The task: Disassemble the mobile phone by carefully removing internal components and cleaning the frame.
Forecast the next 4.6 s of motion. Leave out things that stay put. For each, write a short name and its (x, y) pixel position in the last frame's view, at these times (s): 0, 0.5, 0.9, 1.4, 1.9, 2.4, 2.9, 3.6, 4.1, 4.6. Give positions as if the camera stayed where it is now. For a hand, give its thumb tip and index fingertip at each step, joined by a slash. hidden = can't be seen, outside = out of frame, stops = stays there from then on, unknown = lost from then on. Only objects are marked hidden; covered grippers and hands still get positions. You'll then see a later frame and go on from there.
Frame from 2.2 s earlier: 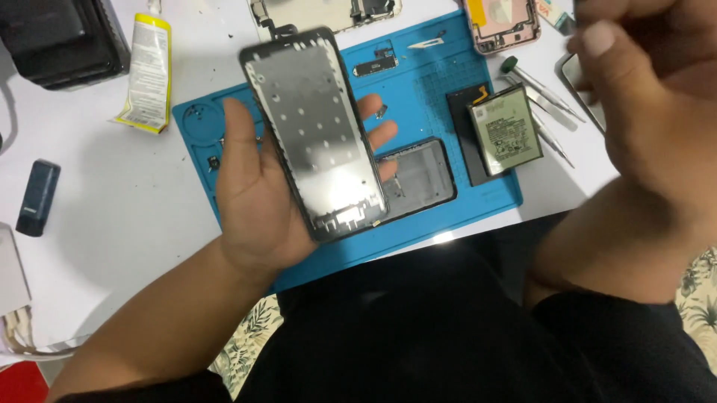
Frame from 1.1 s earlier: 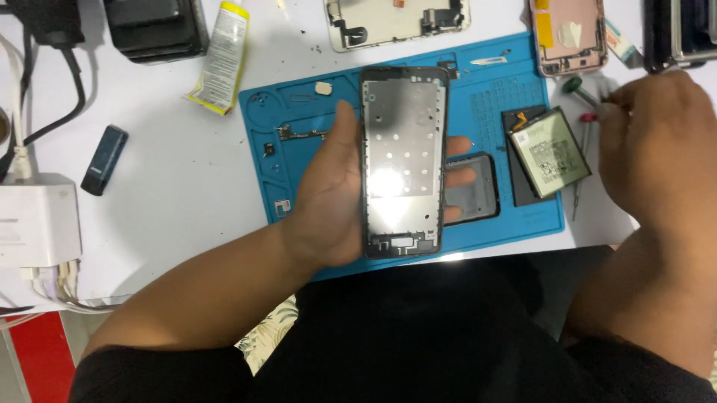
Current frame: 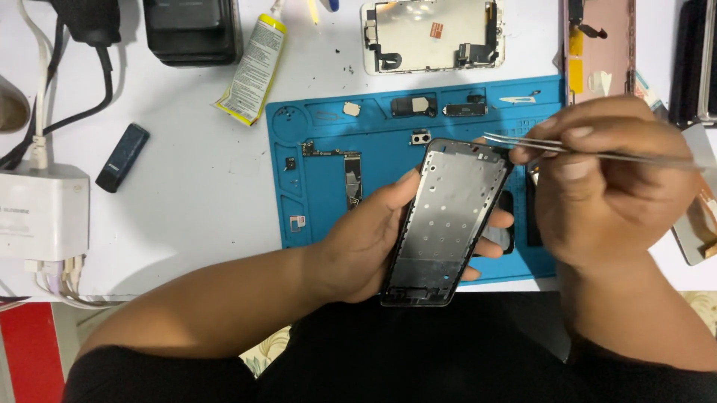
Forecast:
black phone frame with silver metal plate: (445, 223) (445, 222) (443, 222) (440, 226) (440, 227) (438, 227) (434, 227) (435, 233) (431, 240) (435, 236)
curved metal tweezers: (605, 153) (582, 181) (575, 178) (549, 182) (552, 183) (549, 178) (545, 174) (550, 178) (530, 198) (551, 170)
left hand: (414, 171)/(489, 179) (412, 165)/(496, 202) (413, 162)/(483, 181) (415, 165)/(486, 213) (414, 165)/(485, 210) (421, 163)/(487, 216) (420, 159)/(481, 217) (422, 161)/(487, 243) (426, 159)/(492, 236) (418, 154)/(497, 200)
right hand: (567, 152)/(572, 139) (526, 167)/(557, 166) (524, 161)/(555, 163) (500, 166)/(522, 166) (508, 165)/(533, 172) (496, 169)/(517, 171) (501, 161)/(518, 162) (499, 170)/(516, 172) (489, 174)/(501, 187) (498, 162)/(521, 157)

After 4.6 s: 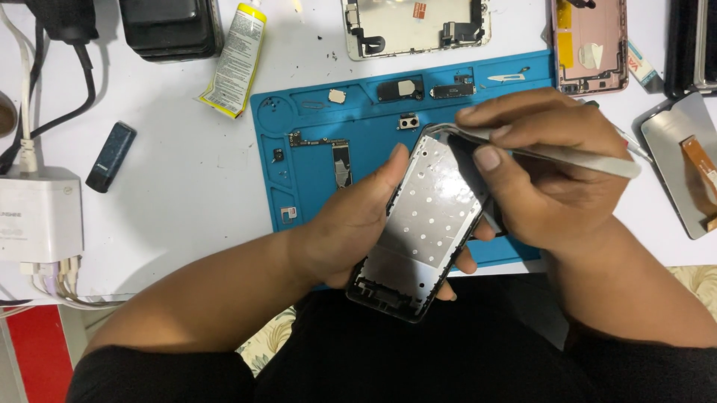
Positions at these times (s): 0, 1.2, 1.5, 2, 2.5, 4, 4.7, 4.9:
black phone frame with silver metal plate: (423, 223) (420, 226) (418, 223) (414, 230) (414, 232) (410, 218) (405, 222) (404, 225)
curved metal tweezers: (536, 149) (512, 178) (518, 171) (532, 165) (539, 143) (495, 169) (504, 156) (489, 179)
left hand: (402, 141)/(485, 184) (409, 142)/(479, 232) (405, 137)/(481, 202) (397, 134)/(473, 185) (395, 133)/(471, 193) (374, 118)/(475, 194) (366, 122)/(460, 176) (367, 121)/(460, 178)
right hand: (482, 144)/(503, 137) (454, 171)/(465, 163) (466, 153)/(473, 149) (471, 157)/(482, 144) (480, 142)/(482, 132) (436, 172)/(457, 161) (451, 157)/(462, 146) (435, 176)/(484, 179)

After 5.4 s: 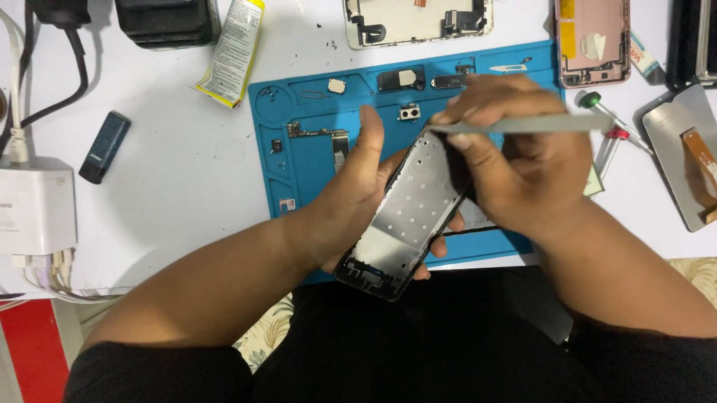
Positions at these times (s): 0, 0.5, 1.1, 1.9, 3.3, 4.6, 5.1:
black phone frame with silver metal plate: (408, 214) (419, 217) (411, 222) (409, 224) (421, 208) (417, 212) (417, 212)
curved metal tweezers: (521, 125) (573, 103) (513, 200) (524, 197) (599, 123) (520, 161) (519, 163)
left hand: (369, 109)/(459, 165) (380, 111)/(473, 181) (393, 118)/(462, 185) (392, 114)/(469, 187) (369, 109)/(477, 163) (384, 115)/(478, 168) (385, 117)/(479, 160)
right hand: (454, 133)/(476, 121) (498, 120)/(527, 102) (435, 169)/(500, 173) (441, 162)/(498, 169) (552, 116)/(550, 110) (461, 137)/(474, 138) (463, 138)/(474, 139)

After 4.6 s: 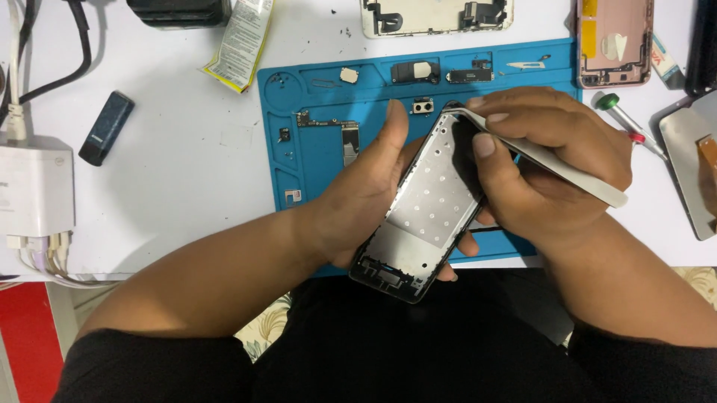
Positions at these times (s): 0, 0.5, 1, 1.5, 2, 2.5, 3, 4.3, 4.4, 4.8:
black phone frame with silver metal plate: (428, 204) (427, 204) (421, 198) (419, 192) (418, 189) (417, 185) (424, 170) (401, 141) (401, 141) (384, 128)
curved metal tweezers: (538, 154) (537, 157) (513, 170) (491, 185) (492, 192) (478, 194) (472, 199) (450, 224) (446, 220) (445, 233)
left hand: (401, 102)/(491, 162) (401, 104)/(493, 154) (372, 97)/(472, 149) (354, 94)/(466, 130) (356, 84)/(472, 134) (352, 85)/(468, 133) (345, 72)/(453, 135) (346, 70)/(441, 114) (346, 71)/(437, 107) (317, 66)/(418, 80)
right hand: (478, 128)/(491, 129) (480, 130)/(492, 131) (455, 139)/(463, 141) (449, 152)/(443, 161) (447, 156)/(440, 166) (439, 166)/(427, 173) (426, 167)/(416, 172) (399, 203)/(395, 203) (398, 193)/(395, 198) (397, 216)/(393, 223)

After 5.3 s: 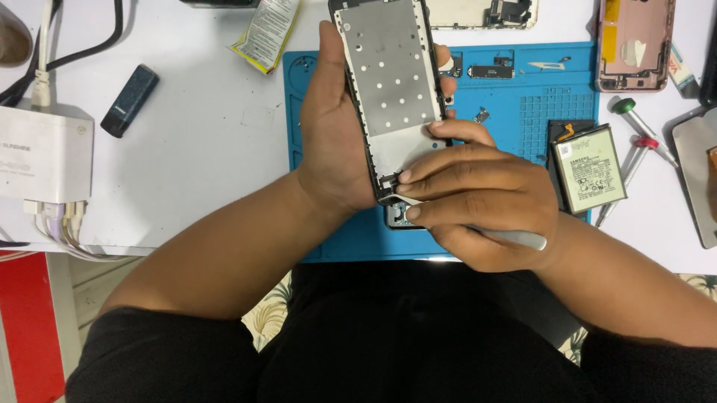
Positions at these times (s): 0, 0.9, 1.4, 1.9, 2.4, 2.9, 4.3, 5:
black phone frame with silver metal plate: (391, 95) (396, 96) (388, 92) (390, 95) (351, 75) (354, 81) (460, 178) (452, 178)
curved metal tweezers: (465, 223) (511, 203) (463, 213) (483, 215) (460, 217) (493, 202) (674, 66) (624, 122)
left hand: (327, 30)/(427, 37) (333, 27)/(449, 61) (320, 29)/(439, 47) (324, 30)/(435, 47) (272, 39)/(371, 11) (279, 48)/(381, 20) (465, 125)/(511, 70) (459, 125)/(472, 71)
right hand: (416, 213)/(412, 220) (459, 209)/(453, 217) (416, 206)/(410, 211) (446, 217)/(424, 224) (404, 198)/(406, 162) (428, 186)/(434, 193) outside/(645, 43) (579, 104)/(614, 103)

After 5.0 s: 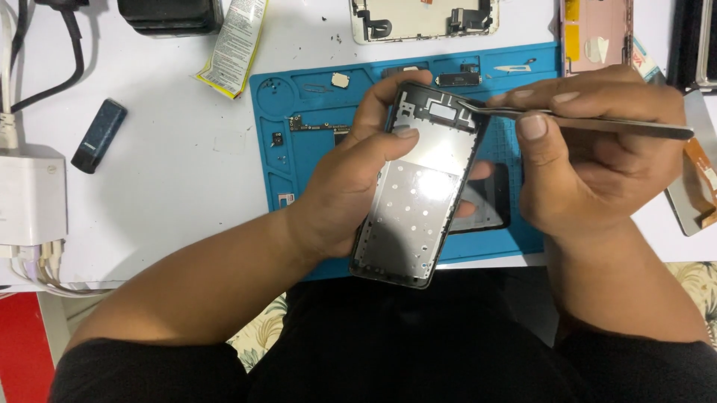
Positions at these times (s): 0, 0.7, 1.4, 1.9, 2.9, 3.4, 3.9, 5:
black phone frame with silver metal plate: (419, 185) (418, 183) (425, 195) (423, 202) (424, 203) (426, 201) (421, 203) (415, 208)
curved metal tweezers: (574, 121) (572, 115) (556, 118) (526, 132) (527, 144) (539, 147) (526, 145) (511, 140)
left hand: (419, 133)/(430, 79) (417, 131)/(425, 77) (428, 144)/(437, 91) (433, 154)/(453, 99) (432, 161)/(452, 106) (432, 157)/(449, 101) (433, 158)/(450, 104) (437, 163)/(451, 113)
right hand: (530, 106)/(562, 103) (533, 98)/(564, 95) (509, 104)/(531, 106) (479, 122)/(499, 121) (483, 129)/(498, 132) (504, 125)/(533, 127) (488, 129)/(515, 127) (470, 134)/(490, 130)

